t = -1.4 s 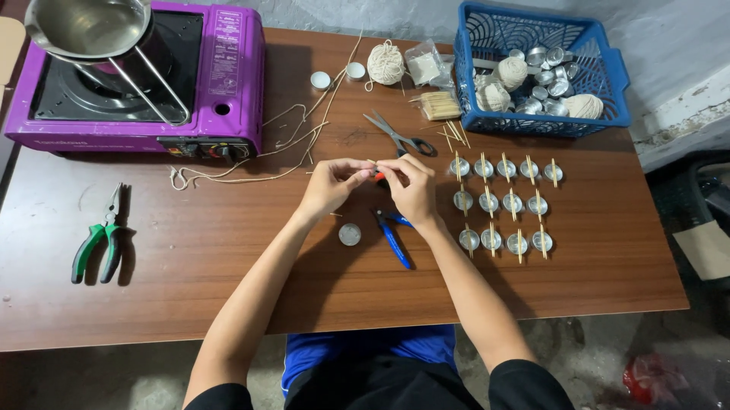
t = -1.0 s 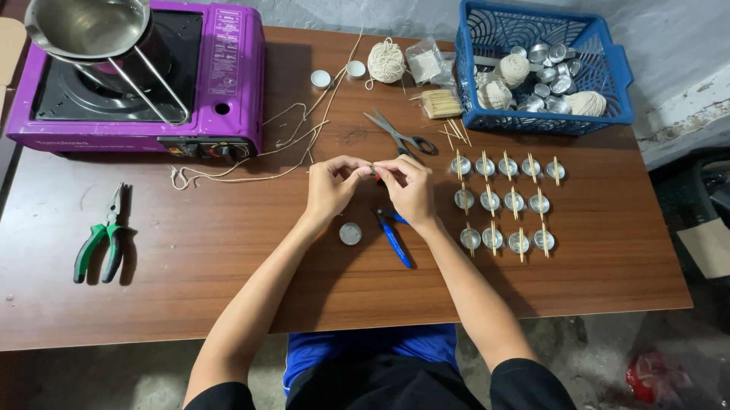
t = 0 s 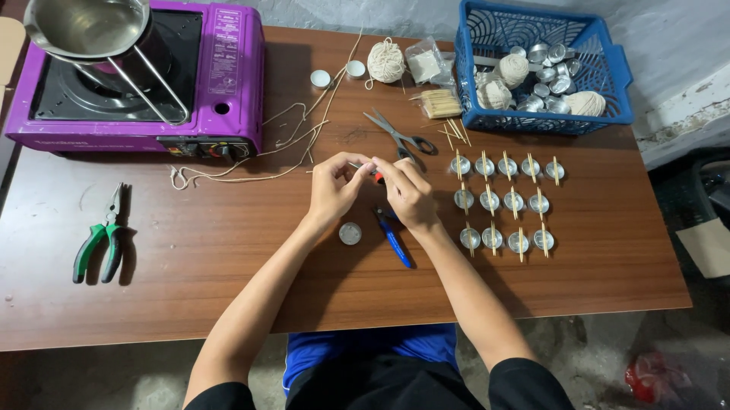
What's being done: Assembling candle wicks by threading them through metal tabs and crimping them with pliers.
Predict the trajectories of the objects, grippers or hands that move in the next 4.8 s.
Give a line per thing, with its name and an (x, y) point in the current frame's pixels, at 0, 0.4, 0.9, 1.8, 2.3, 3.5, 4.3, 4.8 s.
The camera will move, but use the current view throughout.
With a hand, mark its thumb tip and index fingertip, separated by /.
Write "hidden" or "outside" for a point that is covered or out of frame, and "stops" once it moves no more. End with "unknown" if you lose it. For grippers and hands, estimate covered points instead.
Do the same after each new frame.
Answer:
pair of wooden sticks with wick: hidden hidden hidden hidden hidden (363, 164) (353, 145) (353, 141)
left hand: (374, 167)/(373, 162) (373, 169)/(370, 166) (374, 169)/(371, 167) (374, 167)/(372, 166) (371, 167)/(368, 165) (367, 163)/(365, 159) (349, 152)/(343, 131) (345, 150)/(333, 132)
right hand: (381, 163)/(372, 159) (380, 164)/(372, 161) (379, 167)/(374, 163) (378, 166)/(375, 163) (375, 168)/(374, 164) (369, 168)/(366, 162) (388, 180)/(401, 170) (388, 185)/(400, 186)

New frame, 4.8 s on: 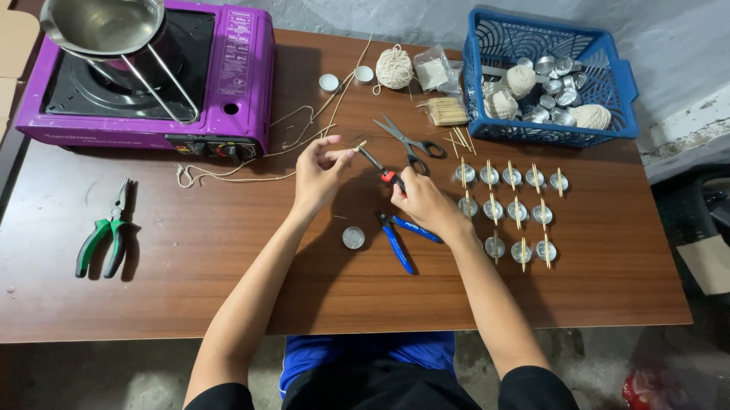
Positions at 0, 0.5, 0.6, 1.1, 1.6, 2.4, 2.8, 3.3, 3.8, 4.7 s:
left hand: (351, 155)/(340, 137) (354, 156)/(340, 139) (354, 154)/(339, 138) (353, 155)/(338, 138) (354, 152)/(343, 136) (351, 152)/(346, 140) (354, 152)/(352, 138) (357, 151)/(360, 143) stops
right hand: (393, 192)/(404, 193) (388, 191)/(400, 191) (387, 192)/(399, 192) (387, 192)/(396, 191) (380, 186)/(393, 189) (383, 184)/(394, 190) (384, 182)/(394, 185) (386, 181)/(394, 183) (381, 184)/(392, 188) (378, 186)/(387, 191)

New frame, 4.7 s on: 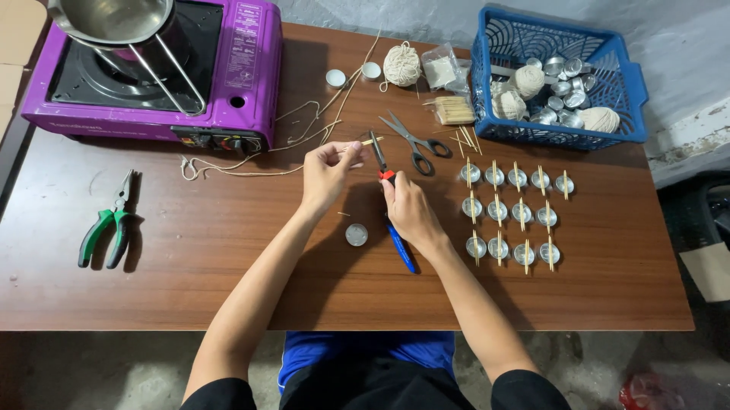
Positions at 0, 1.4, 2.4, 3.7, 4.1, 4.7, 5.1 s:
pair of wooden sticks with wick: (367, 142) (367, 140) (387, 172) (375, 172) (372, 173) (370, 174) (365, 176)
left hand: (363, 144)/(363, 142) (360, 143)/(361, 141) (375, 172)/(377, 165) (364, 169)/(354, 163) (361, 169)/(349, 165) (362, 171)/(348, 165) (371, 181)/(347, 166)
right hand: (383, 184)/(392, 189) (379, 177)/(393, 180) (381, 178)/(387, 168) (386, 177)/(386, 173) (384, 179)/(382, 175) stops

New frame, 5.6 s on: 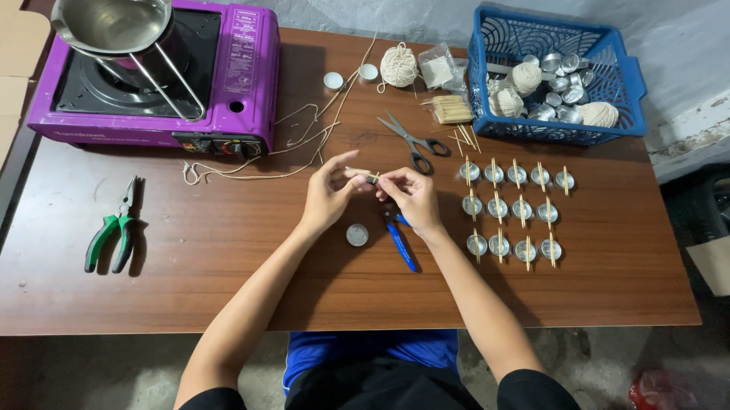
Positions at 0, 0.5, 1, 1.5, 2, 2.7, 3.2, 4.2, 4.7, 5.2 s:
pair of wooden sticks with wick: (371, 175) (376, 176) (376, 178) (378, 181) (376, 181) (374, 182) (384, 178) (374, 187) (369, 210) (360, 231)
left hand: (366, 177)/(359, 152) (375, 179)/(372, 166) (374, 178)/(373, 170) (377, 186)/(378, 177) (366, 188)/(371, 186) (371, 188)/(373, 183) (376, 187)/(379, 181) (374, 192)/(377, 185) (363, 208)/(366, 205) (358, 221)/(361, 220)
right hand: (380, 179)/(378, 176) (381, 179)/(379, 173) (380, 178)/(378, 177) (381, 177)/(379, 176) (379, 178)/(375, 176) (374, 181)/(373, 177) (380, 184)/(382, 164) (377, 184)/(376, 186) (380, 220)/(376, 219) (366, 245)/(364, 245)

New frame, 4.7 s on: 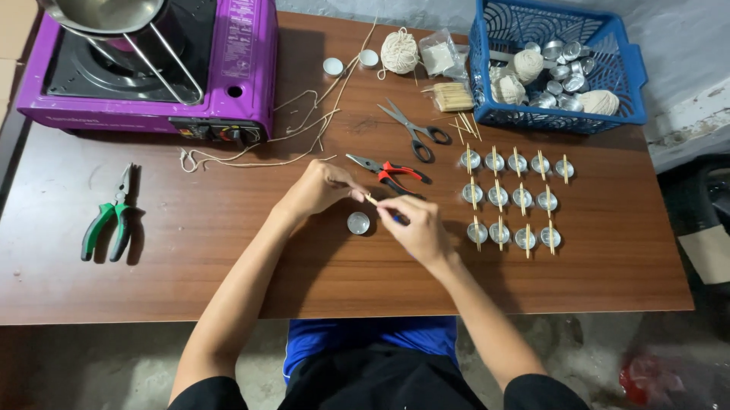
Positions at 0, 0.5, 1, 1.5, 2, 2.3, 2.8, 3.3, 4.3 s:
pair of wooden sticks with wick: (371, 199) (361, 220) (360, 226) (360, 226) (361, 226) (361, 225) (374, 216) (530, 198) (604, 191)
aluminium tealight cup: (358, 223) (358, 223) (358, 223) (358, 223) (358, 223) (360, 224) (374, 216) (523, 198) (577, 200)
left hand: (364, 197)/(367, 194) (358, 211)/(362, 209) (360, 214)/(365, 214) (361, 216)/(366, 213) (343, 231)/(345, 208) (345, 238)/(346, 214) (349, 237)/(351, 214) (395, 206)/(391, 200) (395, 183)/(394, 183)
right hand: (381, 210)/(378, 209) (367, 234)/(365, 234) (359, 241)/(361, 244) (355, 245)/(363, 245) (375, 244)/(373, 212) (367, 242)/(366, 216) (381, 230)/(379, 207) (522, 213)/(530, 191) (585, 213)/(585, 191)

